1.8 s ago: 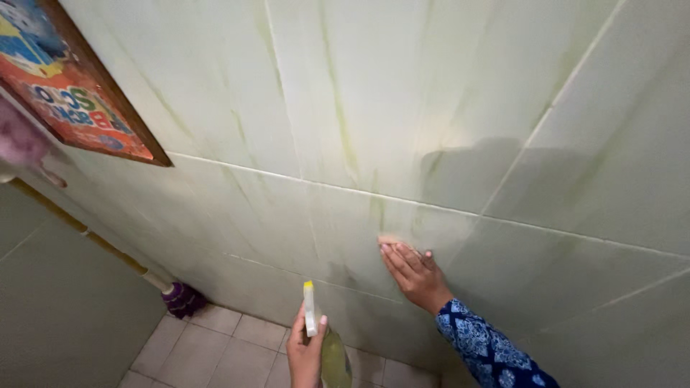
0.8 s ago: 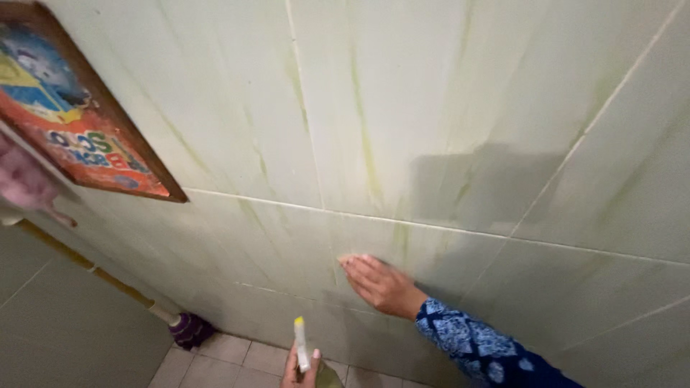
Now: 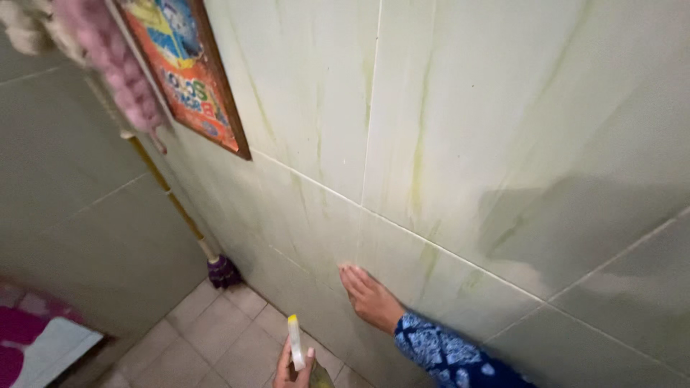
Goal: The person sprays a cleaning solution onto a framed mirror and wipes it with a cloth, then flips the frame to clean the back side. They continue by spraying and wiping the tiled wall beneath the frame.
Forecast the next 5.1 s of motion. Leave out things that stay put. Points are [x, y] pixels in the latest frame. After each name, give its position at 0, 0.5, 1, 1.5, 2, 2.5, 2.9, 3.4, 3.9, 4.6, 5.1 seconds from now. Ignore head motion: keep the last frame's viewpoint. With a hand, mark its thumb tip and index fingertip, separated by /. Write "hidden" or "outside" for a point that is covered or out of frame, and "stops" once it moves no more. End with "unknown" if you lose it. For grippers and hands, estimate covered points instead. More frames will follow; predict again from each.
clear spray bottle with yellow nozzle: [305, 360] [305, 369] [311, 373] [318, 384] outside outside outside outside [390, 387] [419, 385] [440, 381]
small peach cloth: [349, 271] [356, 276] [364, 298] [409, 266] [404, 328] [469, 284] [416, 341] [407, 334] [400, 346] [395, 333] [391, 327]
left hand: [311, 351]/[292, 335] [317, 358]/[295, 344] [314, 359]/[295, 343] [322, 362]/[305, 344] [345, 375]/[328, 354] [337, 376]/[319, 355] [346, 373]/[327, 352] [370, 381]/[357, 348] [392, 361]/[379, 332] [399, 346]/[399, 321] [385, 323]/[386, 310]
right hand: [356, 300]/[351, 278] [365, 306]/[357, 285] [376, 324]/[372, 305] [418, 295]/[410, 274] [412, 354]/[405, 333] [472, 303]/[466, 285] [427, 365]/[423, 347] [424, 342]/[411, 318] [412, 386]/[397, 337] [404, 378]/[403, 337] [437, 379]/[424, 335]

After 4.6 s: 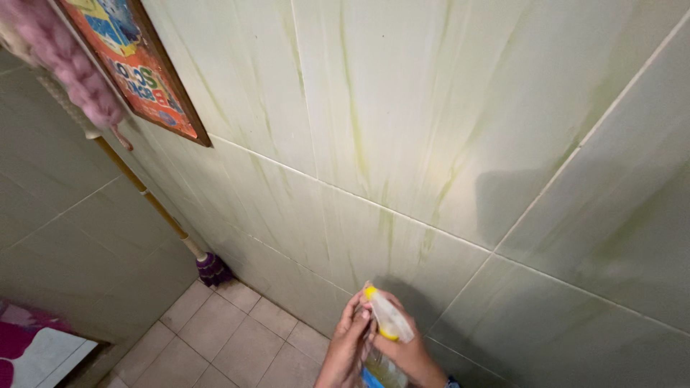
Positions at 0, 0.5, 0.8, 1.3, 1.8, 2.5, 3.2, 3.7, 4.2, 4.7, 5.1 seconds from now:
clear spray bottle with yellow nozzle: [386, 343] [401, 335] [404, 332] [490, 360] [509, 375] [511, 374] [506, 377] [506, 372] [510, 376] [507, 377] [499, 376]
small peach cloth: [363, 299] [358, 293] [379, 278] [433, 254] [445, 293] [474, 271] [431, 298] [448, 295] [424, 325] [451, 225] [423, 290]
left hand: [366, 309]/[368, 287] [352, 289]/[353, 278] [379, 294]/[372, 269] [425, 275]/[435, 249] [451, 310]/[477, 302] [479, 289]/[502, 281] [422, 302]/[446, 297] [435, 305]/[461, 302] [412, 327]/[435, 323] [454, 248]/[472, 238] [422, 309]/[441, 299]
right hand: [372, 338]/[371, 301] [399, 334]/[386, 295] [398, 327]/[396, 287] [491, 349]/[503, 312] [519, 361]/[534, 329] [519, 364]/[529, 328] [513, 361]/[521, 324] [515, 362]/[524, 328] [517, 362]/[526, 328] [515, 364]/[524, 330] [506, 359]/[515, 326]

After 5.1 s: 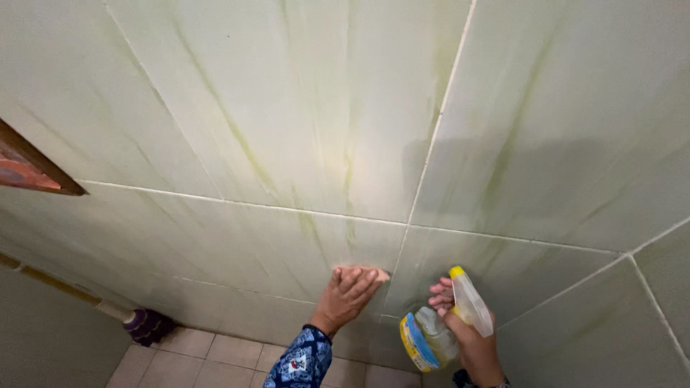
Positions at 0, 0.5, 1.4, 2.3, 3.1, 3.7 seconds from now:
clear spray bottle with yellow nozzle: [441, 327] [433, 329] [431, 332] [433, 331] [409, 342] [400, 345]
small peach cloth: [364, 274] [379, 226] [352, 209] [288, 201] [256, 190] [267, 263]
left hand: [368, 292]/[382, 277] [379, 247]/[395, 230] [356, 230]/[363, 208] [306, 215]/[285, 196] [280, 206]/[253, 187] [274, 258]/[246, 256]
right hand: [443, 310]/[443, 279] [433, 311]/[433, 281] [428, 315]/[427, 283] [428, 318]/[429, 289] [403, 327]/[400, 297] [394, 331]/[389, 303]

